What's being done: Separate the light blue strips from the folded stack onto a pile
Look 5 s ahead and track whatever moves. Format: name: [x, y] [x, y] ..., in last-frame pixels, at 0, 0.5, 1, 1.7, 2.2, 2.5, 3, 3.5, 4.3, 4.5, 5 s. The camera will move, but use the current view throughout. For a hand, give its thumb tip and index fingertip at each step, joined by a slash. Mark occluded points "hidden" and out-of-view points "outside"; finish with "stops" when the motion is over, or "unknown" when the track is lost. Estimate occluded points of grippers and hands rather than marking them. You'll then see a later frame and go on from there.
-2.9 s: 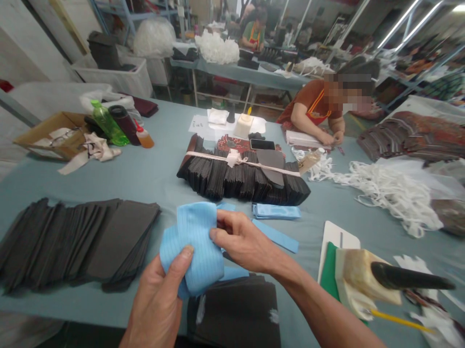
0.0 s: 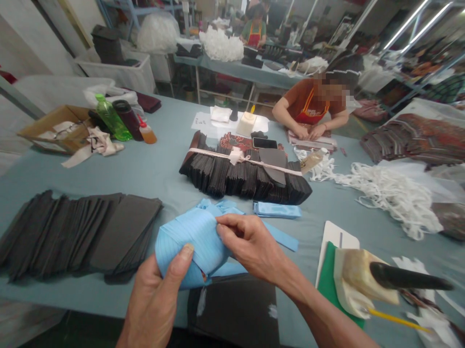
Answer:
folded stack of light blue strips: [186, 247] [182, 249] [179, 250] [156, 250] [165, 238] [173, 240] [168, 244] [169, 243] [189, 244] [192, 243] [195, 245]
light blue strip: [203, 236] [211, 229] [210, 231] [218, 220] [249, 206] hidden hidden hidden hidden hidden hidden
light blue strip: hidden hidden hidden hidden hidden [195, 230] [190, 233] [209, 228] hidden hidden hidden
right hand: [217, 229]/[219, 245] [231, 204]/[230, 207] [211, 222]/[223, 224] [260, 186]/[261, 190] [244, 191]/[244, 190] [199, 237]/[199, 208] [194, 258]/[191, 206] [224, 218]/[211, 217] [206, 235]/[219, 243] [211, 234]/[226, 247] [213, 236]/[228, 249]

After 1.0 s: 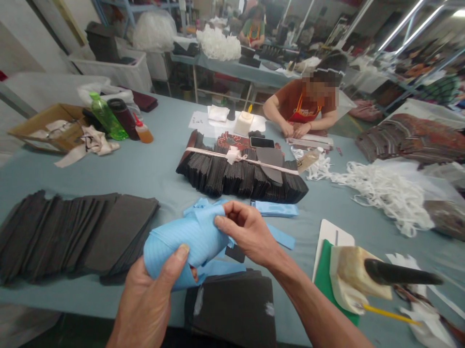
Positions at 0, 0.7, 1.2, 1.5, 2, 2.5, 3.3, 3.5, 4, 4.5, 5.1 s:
folded stack of light blue strips: [174, 249] [150, 249] [160, 237] [168, 239] [163, 243] [164, 242] [185, 242] [188, 242] [191, 244] [186, 245] [175, 245]
light blue strip: [206, 230] [214, 218] [246, 204] hidden hidden hidden hidden hidden hidden hidden hidden
light blue strip: hidden hidden hidden [190, 228] [186, 231] [205, 227] hidden hidden hidden hidden hidden
light blue strip: hidden hidden hidden hidden hidden hidden [203, 234] [205, 234] [206, 236] [204, 239] [223, 223]
left hand: [192, 241]/[187, 258] [177, 237]/[162, 259] [178, 232]/[164, 250] [186, 233]/[174, 254] [185, 239]/[171, 260] [182, 235]/[169, 257] [194, 243]/[192, 267] [200, 245]/[198, 264] [203, 245]/[195, 265] [199, 243]/[195, 260] [191, 239]/[182, 253]
right hand: [207, 220]/[219, 222] [257, 185]/[258, 189] [241, 190]/[241, 189] [195, 236]/[195, 207] [190, 257]/[187, 205] [220, 217]/[208, 216] [202, 234]/[215, 241] [207, 232]/[222, 245] [208, 234]/[224, 247] [215, 233]/[227, 248] [229, 202]/[236, 220]

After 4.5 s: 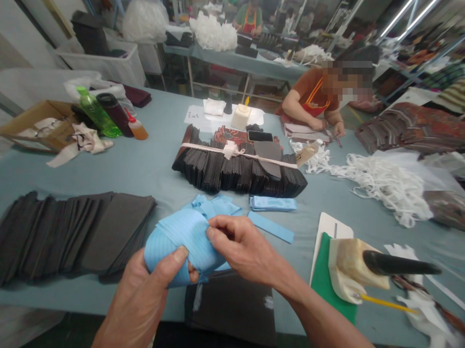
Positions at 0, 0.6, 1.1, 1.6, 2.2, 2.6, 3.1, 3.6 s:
folded stack of light blue strips: [177, 246] [166, 246] [138, 244] [154, 242] [179, 245] [179, 246] [180, 244] [177, 239]
light blue strip: [198, 238] [218, 221] [211, 231] [224, 228] hidden hidden hidden hidden
left hand: [191, 243]/[188, 261] [182, 240]/[174, 253] [155, 234]/[147, 248] [168, 240]/[162, 260] [195, 246]/[195, 261] [195, 247]/[192, 262] [194, 241]/[193, 263] [192, 238]/[190, 259]
right hand: [208, 232]/[221, 247] [223, 199]/[232, 217] [239, 180]/[244, 197] [222, 197]/[227, 195] [201, 233]/[220, 246] [195, 233]/[217, 248] [195, 233]/[213, 247] [205, 231]/[212, 239]

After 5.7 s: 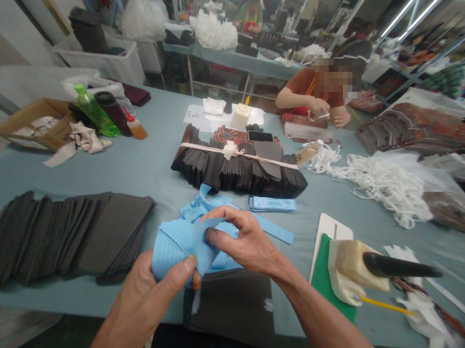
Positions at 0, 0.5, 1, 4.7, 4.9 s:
folded stack of light blue strips: [177, 247] hidden hidden [167, 244] [157, 253]
right hand: [202, 235]/[203, 236] [196, 228]/[221, 235] [210, 235]/[216, 240] [181, 259]/[196, 252] [180, 250]/[197, 261]

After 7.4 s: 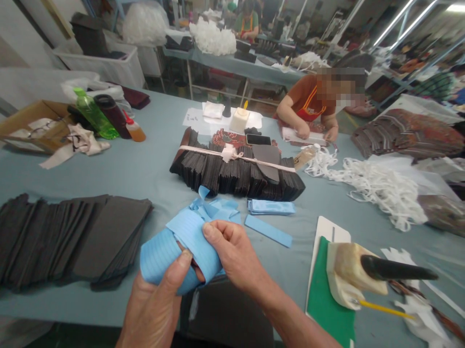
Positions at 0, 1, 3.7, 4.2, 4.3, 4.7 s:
folded stack of light blue strips: [160, 257] [132, 257] hidden hidden hidden hidden
light blue strip: [193, 238] [197, 253] hidden hidden hidden hidden
left hand: [195, 245]/[194, 257] [169, 243]/[168, 262] unknown
right hand: [199, 220]/[206, 249] [252, 180]/[253, 195] [197, 216]/[200, 252] [196, 217]/[197, 255] [195, 218]/[198, 255] [192, 223]/[196, 256]

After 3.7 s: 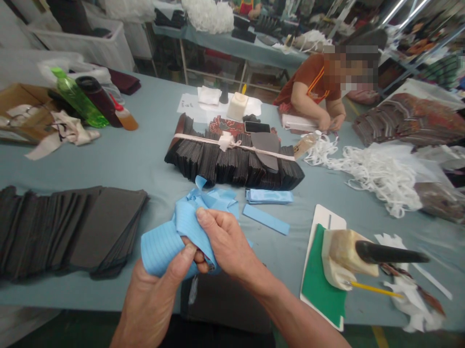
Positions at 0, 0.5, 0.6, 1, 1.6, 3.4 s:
folded stack of light blue strips: hidden hidden hidden hidden [138, 250] [140, 211]
light blue strip: [192, 226] [189, 226] [188, 227] [186, 228] [183, 235] [218, 199]
right hand: [189, 205]/[194, 242] [187, 206]/[191, 245] [187, 207]/[192, 245] [183, 212]/[190, 246] [181, 234]/[190, 244] [249, 196]/[238, 192]

